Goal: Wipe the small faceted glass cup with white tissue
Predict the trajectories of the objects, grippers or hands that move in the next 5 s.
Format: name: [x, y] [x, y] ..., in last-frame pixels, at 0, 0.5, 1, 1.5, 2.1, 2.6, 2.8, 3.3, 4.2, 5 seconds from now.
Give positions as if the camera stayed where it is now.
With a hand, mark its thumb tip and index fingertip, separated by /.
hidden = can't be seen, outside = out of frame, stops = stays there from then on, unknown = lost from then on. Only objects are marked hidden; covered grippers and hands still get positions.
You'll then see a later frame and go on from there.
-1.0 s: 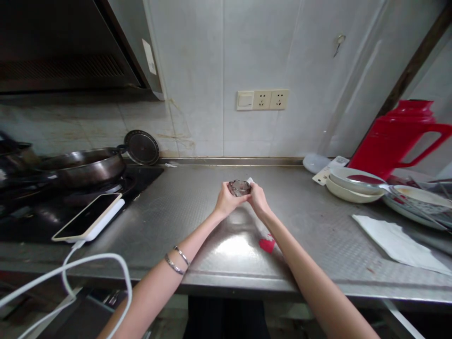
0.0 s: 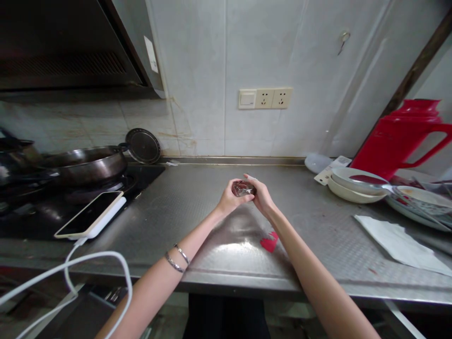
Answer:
left hand: [254, 198]/[243, 182] [252, 198]/[234, 178] [256, 204]/[244, 184] [253, 199]/[243, 183] [252, 200]/[239, 185] [256, 203]/[248, 186] [254, 203]/[245, 186] [251, 199]/[235, 182] [250, 194]/[231, 180] [254, 200]/[241, 183]

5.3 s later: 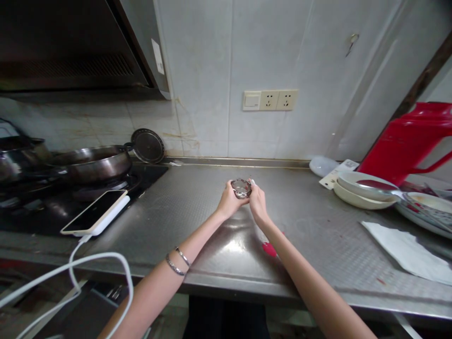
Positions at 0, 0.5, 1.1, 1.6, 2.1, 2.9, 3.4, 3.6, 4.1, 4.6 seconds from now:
small folded white tissue: [252, 182] [254, 181] [254, 183] [251, 183] [258, 181] [248, 186] [248, 175] [242, 181] [248, 188] [237, 190]
left hand: [254, 201]/[238, 182] [257, 210]/[248, 187] [256, 204]/[241, 183] [254, 203]/[239, 186] [257, 205]/[246, 184] [246, 192]/[228, 181] [250, 205]/[242, 183] [250, 206]/[246, 184] [253, 203]/[242, 181] [251, 200]/[240, 182]
right hand: [253, 182]/[244, 181] [256, 182]/[246, 181] [255, 182]/[246, 187] [252, 183]/[243, 186] [258, 180]/[249, 184] [248, 182]/[246, 196] [253, 175]/[248, 175] [245, 182]/[240, 185] [253, 191]/[244, 191] [244, 194]/[234, 198]

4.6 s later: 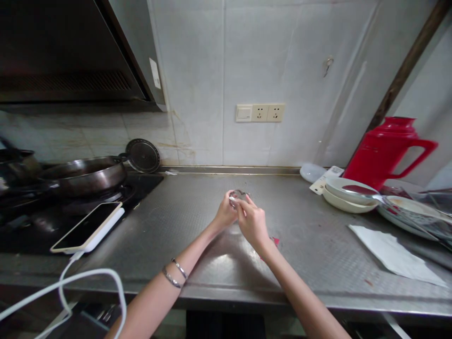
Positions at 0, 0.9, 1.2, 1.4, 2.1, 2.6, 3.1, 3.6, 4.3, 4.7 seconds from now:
small faceted glass cup: [238, 199] [240, 201] [242, 201] [245, 204] [245, 205] [242, 202] [234, 195] [230, 193] [236, 196] [239, 199]
small folded white tissue: [233, 200] [232, 194] [241, 207] [252, 208] [250, 188] [249, 196] [240, 201] [236, 215] stops
left hand: [247, 209]/[235, 191] [252, 217]/[245, 198] [252, 217]/[242, 193] [254, 220]/[246, 197] [252, 221]/[247, 197] [252, 215]/[243, 196] [243, 205]/[230, 188] [238, 201]/[228, 187] [242, 207]/[233, 190] [244, 211]/[238, 192]
right hand: [240, 204]/[231, 208] [237, 198]/[230, 202] [244, 205]/[236, 207] [255, 208]/[246, 210] [256, 192]/[249, 189] [256, 200]/[248, 198] [246, 202]/[241, 204] [237, 208]/[236, 212] [244, 206]/[240, 189] [244, 207]/[239, 193]

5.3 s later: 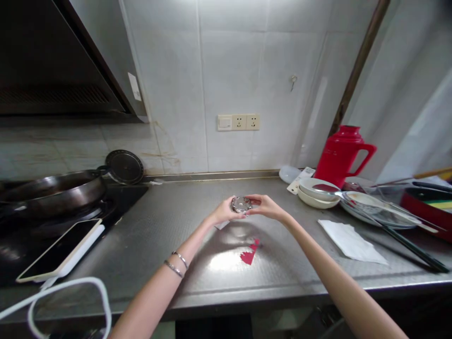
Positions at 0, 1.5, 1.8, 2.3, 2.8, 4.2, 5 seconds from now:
small faceted glass cup: [242, 204] [279, 215] stops
left hand: [246, 218]/[241, 201] [284, 231]/[277, 208] [284, 230]/[276, 208] [284, 230]/[276, 208] [277, 228]/[263, 200] [187, 212]/[188, 207] [195, 208]/[192, 200]
right hand: [246, 214]/[243, 199] [286, 225]/[280, 210] [286, 226]/[281, 211] [287, 225]/[280, 212] [283, 207]/[282, 195] [236, 215]/[233, 209] [241, 208]/[238, 195]

